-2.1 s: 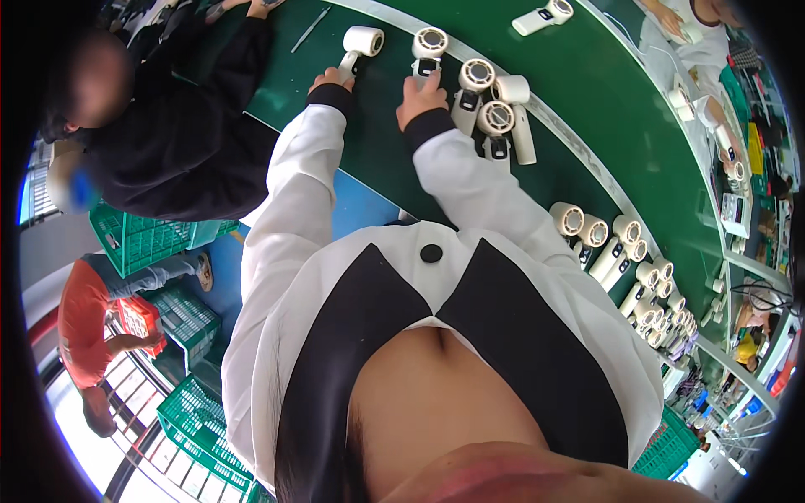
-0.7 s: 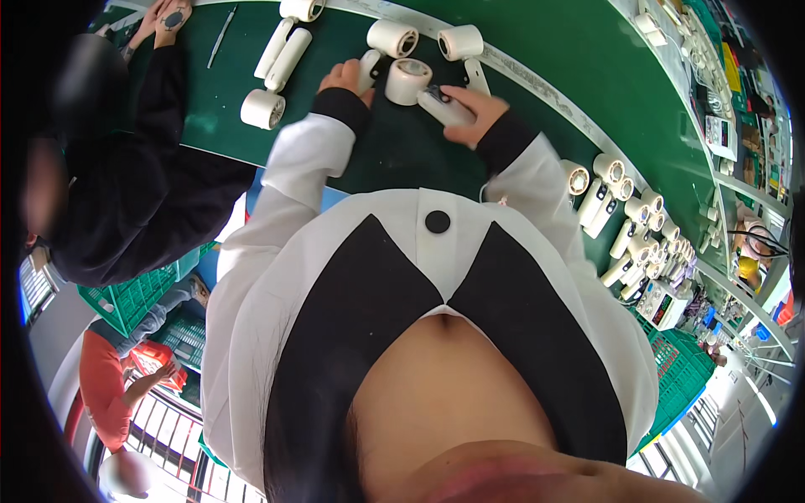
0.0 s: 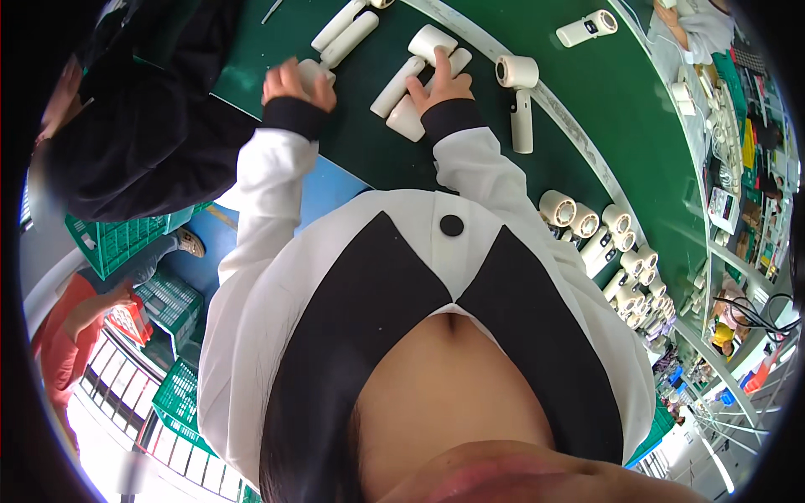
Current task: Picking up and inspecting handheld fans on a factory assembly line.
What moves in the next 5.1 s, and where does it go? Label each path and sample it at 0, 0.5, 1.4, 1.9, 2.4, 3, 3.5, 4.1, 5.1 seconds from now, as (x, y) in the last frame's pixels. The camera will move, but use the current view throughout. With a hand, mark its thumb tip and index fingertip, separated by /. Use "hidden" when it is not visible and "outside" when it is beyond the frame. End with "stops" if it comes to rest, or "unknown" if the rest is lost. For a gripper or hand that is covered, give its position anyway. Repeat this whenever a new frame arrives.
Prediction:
white handheld fan: (414, 64) (414, 36) (408, 26) (361, 13) (355, 20) (355, 20) (355, 20) (355, 20) hidden
white handheld fan: (415, 111) (411, 105) (428, 68) (366, 51) (372, 46) (372, 46) (372, 46) (372, 46) hidden
white handheld fan: (519, 96) (519, 96) (519, 96) (519, 96) (485, 101) (419, 34) (409, 41) (409, 41) hidden
white handheld fan: (342, 19) (357, 5) (360, 0) outside (313, 3) (313, 3) (313, 3) hidden hidden
white handheld fan: (328, 60) (375, 37) (385, 13) (336, 7) (323, 29) (323, 29) (323, 29) hidden hidden
left hand: (322, 70)/(304, 54) (359, 25)/(338, 4) (381, 17)/(357, 3) (318, 12)/outside (416, 110)/(421, 93) (357, 85)/(348, 71) (496, 144)/(507, 142) (595, 235)/(593, 222) (608, 274)/(605, 255)
right hand: (415, 79)/(445, 53) (414, 49)/(443, 26) (443, 22)/(457, 14) (384, 19)/(407, 11) (503, 126)/(512, 106) (392, 71)/(417, 67) (493, 218)/(502, 217) (590, 280)/(595, 279) (589, 294)/(591, 302)

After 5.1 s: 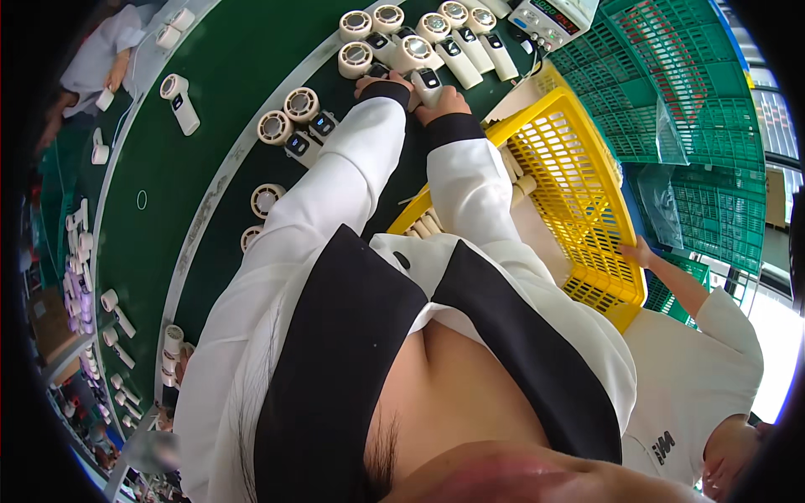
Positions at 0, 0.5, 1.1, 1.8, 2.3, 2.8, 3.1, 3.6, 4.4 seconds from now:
white handheld fan: (366, 63) (384, 81) (404, 67) (180, 297) hidden hidden hidden hidden hidden
white handheld fan: (421, 69) (425, 120) (453, 68) (209, 298) hidden hidden hidden hidden hidden
white handheld fan: hidden hidden hidden hidden hidden (361, 32) (361, 28) (373, 40) (408, 55)
white handheld fan: hidden hidden hidden hidden hidden (398, 32) (402, 28) (414, 66) (418, 77)
left hand: (399, 77)/(372, 86) (390, 115)/(370, 100) (425, 100)/(395, 83) (196, 352)/(195, 335) (170, 289)/(166, 291) (385, 59)/(354, 62) (384, 49)/(362, 52) (363, 84)/(358, 66) (409, 96)/(385, 73)
right hand: (423, 112)/(443, 101) (469, 110)/(445, 103) (445, 104)/(445, 92) (529, 122)/(522, 113) (439, 156)/(434, 150) (414, 61)/(420, 59) (411, 59)/(420, 59) (414, 99)/(427, 85) (449, 60)/(460, 60)

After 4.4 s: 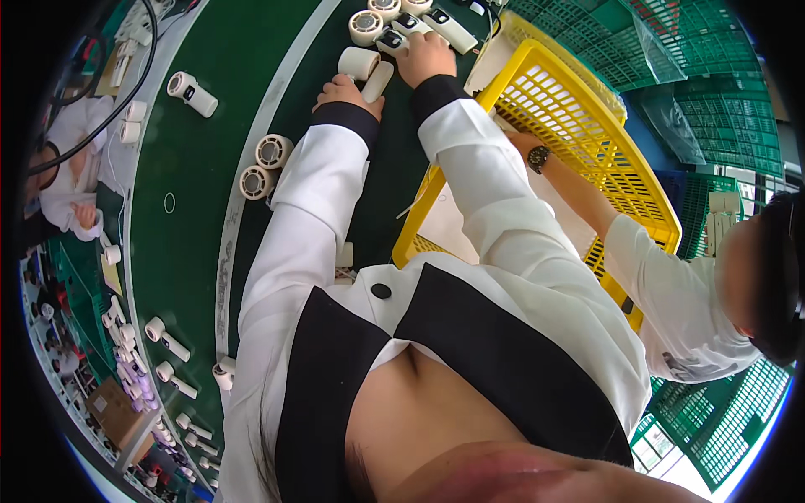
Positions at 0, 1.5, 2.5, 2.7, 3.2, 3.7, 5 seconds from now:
white handheld fan: (356, 65) (231, 380) (248, 431) stops
white handheld fan: (376, 82) (240, 369) (264, 428) stops
white handheld fan: (380, 35) (386, 35) (197, 242) (214, 382) (254, 387) (248, 369) hidden
white handheld fan: (400, 18) (395, 38) (201, 292) (242, 358) (277, 361) (286, 352) hidden
left hand: (376, 104)/(343, 90) (252, 358)/(247, 376) (247, 295)/(228, 282) (226, 353)/(211, 347) (263, 371)/(253, 363) (264, 351)/(258, 355) (195, 358)/(190, 361)
right hand: (401, 53)/(413, 48) (403, 61)/(428, 39) (293, 230)/(275, 213) (291, 352)/(272, 332) (286, 347)/(274, 332) (246, 334)/(261, 323) (451, 34)/(470, 23)

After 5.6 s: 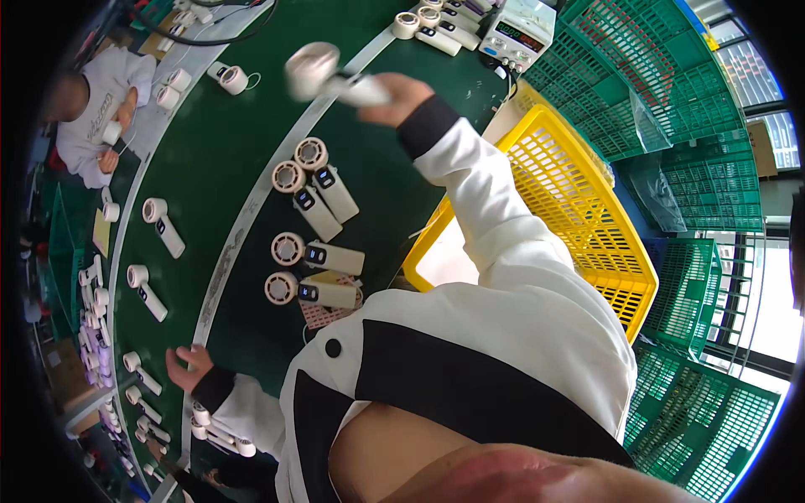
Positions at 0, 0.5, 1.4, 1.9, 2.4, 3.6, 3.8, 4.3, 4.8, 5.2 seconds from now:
white handheld fan: (335, 79) (237, 351) (209, 344) (234, 346) (214, 367) (204, 368) (204, 368) (204, 368) hidden hidden
white handheld fan: (306, 292) (306, 292) (306, 292) (306, 292) (306, 292) (284, 298) (283, 294) (266, 304) (263, 308) (260, 310)
white handheld fan: (313, 254) (313, 254) (313, 254) (313, 254) (313, 254) (313, 253) (317, 250) (265, 276) (259, 286) (259, 296)
left hand: (185, 345)/(170, 348) (258, 364)/(241, 359) (224, 353)/(218, 357) (273, 353)/(258, 353) (248, 371)/(233, 368) (293, 308)/(285, 287) (296, 310)/(287, 284) (278, 315)/(267, 296) (276, 321)/(261, 302) (276, 323)/(264, 304)
right hand: (367, 119)/(371, 97) (248, 354)/(242, 341) (289, 294)/(288, 292) (243, 348)/(253, 339) (252, 380)/(259, 373) (342, 254)/(341, 241) (342, 261)/(342, 239) (283, 294)/(292, 269) (281, 296)/(290, 277) (324, 316)/(325, 306)

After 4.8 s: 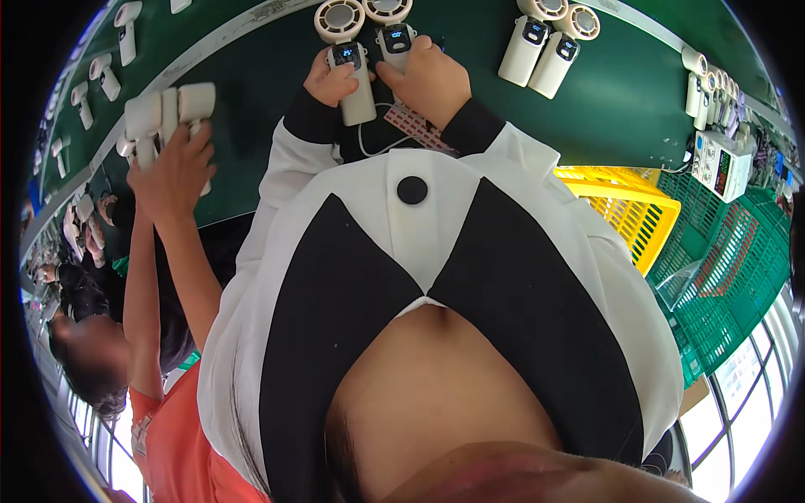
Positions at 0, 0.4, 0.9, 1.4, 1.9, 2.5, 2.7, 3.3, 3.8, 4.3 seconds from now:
white handheld fan: (347, 55) (345, 55) (345, 54) (325, 54) (296, 70) (311, 128) (304, 131) (298, 142) (295, 139) (294, 133)
white charging cable: (364, 141) (364, 141) (363, 134) (412, 114) (424, 100) (421, 124) (415, 122) (393, 123) (386, 112) (384, 111)
left hand: (345, 80)/(348, 48) (344, 82)/(352, 52) (344, 77)/(356, 51) (329, 79)/(339, 44) (304, 97)/(309, 47) (301, 138)/(321, 112) (308, 159)/(316, 123) (305, 173)/(302, 106) (302, 175)/(300, 102) (305, 158)/(298, 98)
right hand: (393, 65)/(423, 61) (415, 128)/(424, 120) (409, 127)/(416, 120) (428, 107)/(434, 103) (439, 97)/(447, 98) (433, 110)/(441, 111) (429, 119)/(437, 117) (421, 123)/(428, 120) stops

